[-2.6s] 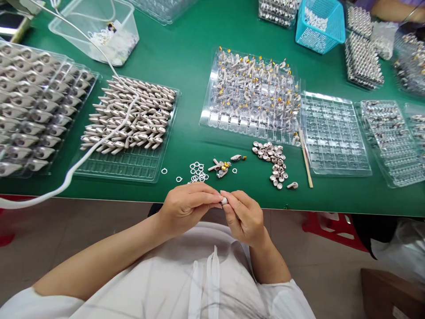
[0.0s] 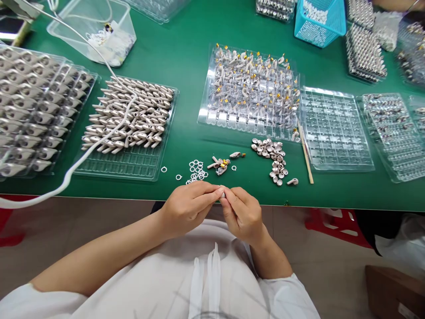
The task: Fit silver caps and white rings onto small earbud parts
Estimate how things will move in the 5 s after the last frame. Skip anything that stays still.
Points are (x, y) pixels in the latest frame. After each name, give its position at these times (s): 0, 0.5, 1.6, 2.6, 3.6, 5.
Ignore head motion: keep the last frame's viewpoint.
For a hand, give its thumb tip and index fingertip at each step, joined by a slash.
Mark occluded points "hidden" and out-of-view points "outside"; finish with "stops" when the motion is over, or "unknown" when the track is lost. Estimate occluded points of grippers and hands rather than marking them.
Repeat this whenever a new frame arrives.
small silver earbud shell: (223, 195) (224, 195) (222, 194) (157, 171) (123, 151) (130, 157)
left hand: (213, 198)/(225, 197) (215, 201)/(226, 198) (214, 203)/(227, 195) (150, 170)/(156, 170) (118, 153)/(122, 152) (127, 156)/(126, 159)
right hand: (226, 203)/(220, 189) (227, 203)/(220, 191) (224, 202)/(219, 191) (241, 189)/(236, 176) (237, 188)/(230, 177) (236, 189)/(229, 178)

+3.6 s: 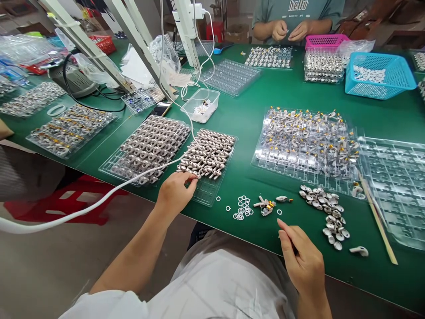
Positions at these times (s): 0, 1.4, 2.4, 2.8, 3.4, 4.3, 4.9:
small silver earbud shell: (197, 179) (199, 183) (190, 180) (189, 182) (198, 186) stops
left hand: (195, 180)/(196, 179) (198, 183)/(196, 184) (187, 181)/(188, 182) (188, 183)/(188, 186) (193, 189)/(197, 191) stops
right hand: (284, 236)/(278, 222) (283, 236)/(277, 222) (242, 222)/(234, 215) (215, 186)/(213, 187) (200, 168)/(203, 169) stops

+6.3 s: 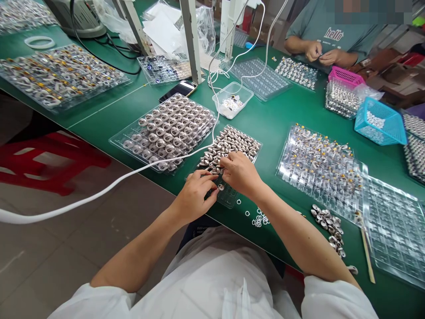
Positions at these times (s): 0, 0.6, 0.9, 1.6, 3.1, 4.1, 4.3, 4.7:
small silver earbud shell: (220, 187) (223, 189) (228, 191) (234, 197) (213, 182) hidden hidden hidden
left hand: (216, 190)/(217, 191) (217, 192)/(219, 194) (222, 194)/(225, 194) (228, 200)/(231, 200) (209, 187)/(210, 188) (219, 177)/(216, 179) stops
right hand: (229, 169)/(223, 169) (243, 160)/(239, 160) (232, 165)/(235, 172) (231, 177)/(235, 185) (229, 168)/(230, 170) stops

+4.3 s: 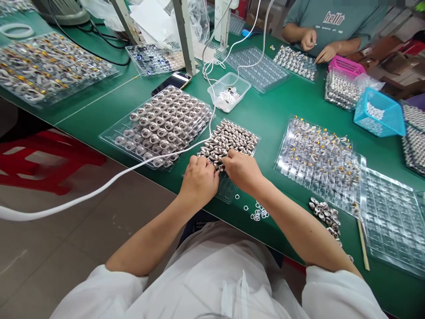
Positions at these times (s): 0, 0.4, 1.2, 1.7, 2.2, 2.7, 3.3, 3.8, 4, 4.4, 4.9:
silver earbud part with gold tab: hidden hidden (293, 206) (293, 206) (296, 209) (296, 233) (304, 239) (298, 243) (295, 244) (298, 242) (313, 248)
white plastic ring: hidden hidden hidden hidden hidden hidden (299, 239) (295, 242) (296, 241) (297, 239) (310, 248)
left hand: (216, 172)/(213, 172) (217, 172)/(211, 173) (274, 234)/(264, 236) (282, 235)/(285, 236) (281, 225)/(287, 224) (293, 241)/(301, 236) (298, 245)/(302, 235) (298, 245)/(297, 243) (298, 247)/(290, 243) (301, 236)/(295, 229) (305, 244)/(307, 247)
right hand: (227, 164)/(227, 167) (228, 163)/(227, 166) (303, 259)/(300, 270) (303, 227)/(295, 217) (302, 215)/(294, 212) (300, 240)/(297, 228) (306, 246)/(307, 244) (301, 249)/(301, 250) (298, 249)/(298, 250) (303, 247)/(306, 250) (307, 259)/(321, 244)

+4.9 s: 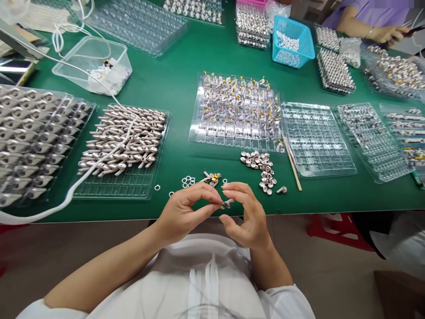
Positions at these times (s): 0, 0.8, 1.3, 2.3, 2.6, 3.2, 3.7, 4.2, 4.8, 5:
silver earbud part with gold tab: (226, 204) (221, 205) (217, 209) (218, 213) (241, 201) (275, 170) (256, 167) (240, 167) (272, 202) (268, 206)
white plastic ring: (223, 205) (218, 205) (215, 209) (210, 214) (185, 189) hidden hidden hidden hidden hidden
pile of silver caps: (262, 167) (262, 167) (262, 167) (262, 167) (262, 167) (258, 164) (249, 160) (231, 169) (235, 167) (235, 167)
left hand: (217, 204)/(220, 206) (214, 205)/(216, 210) (210, 207)/(212, 214) (203, 210)/(202, 216) (182, 189)/(182, 194) (181, 183)/(185, 182) (180, 190)/(183, 186) (187, 189)/(189, 188) (233, 197)/(232, 197) (234, 194)/(232, 196)
right hand: (224, 216)/(225, 197) (225, 210)/(223, 213) (222, 212)/(219, 217) (218, 216)/(215, 218) (243, 202)/(242, 203) (270, 165)/(270, 168) (252, 164)/(253, 170) (237, 163)/(236, 167) (270, 198)/(269, 200) (265, 203)/(263, 204)

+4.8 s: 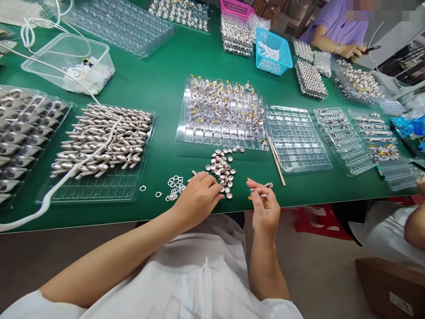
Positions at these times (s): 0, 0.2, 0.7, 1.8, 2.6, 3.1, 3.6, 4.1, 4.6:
silver earbud part with gold tab: (258, 195) (254, 200) (229, 205) (200, 196) (201, 197) (202, 193) (202, 192) (202, 194) (203, 197)
round silver cap: hidden hidden (219, 195) (193, 195) (194, 198) (193, 196) (193, 195) (193, 195) (197, 195)
left hand: (221, 193)/(220, 193) (223, 191)/(221, 193) (217, 199)/(220, 199) (192, 198)/(196, 194) (192, 202)/(199, 197) (194, 197)/(194, 198) (194, 195)/(193, 197) (194, 195)/(194, 196) (198, 196)/(202, 194)
right hand: (255, 192)/(254, 194) (251, 197)/(250, 198) (231, 209)/(230, 209) (199, 197)/(201, 203) (198, 198)/(203, 199) (199, 198)/(199, 192) (199, 197)/(198, 191) (199, 199)/(199, 191) (201, 200)/(202, 197)

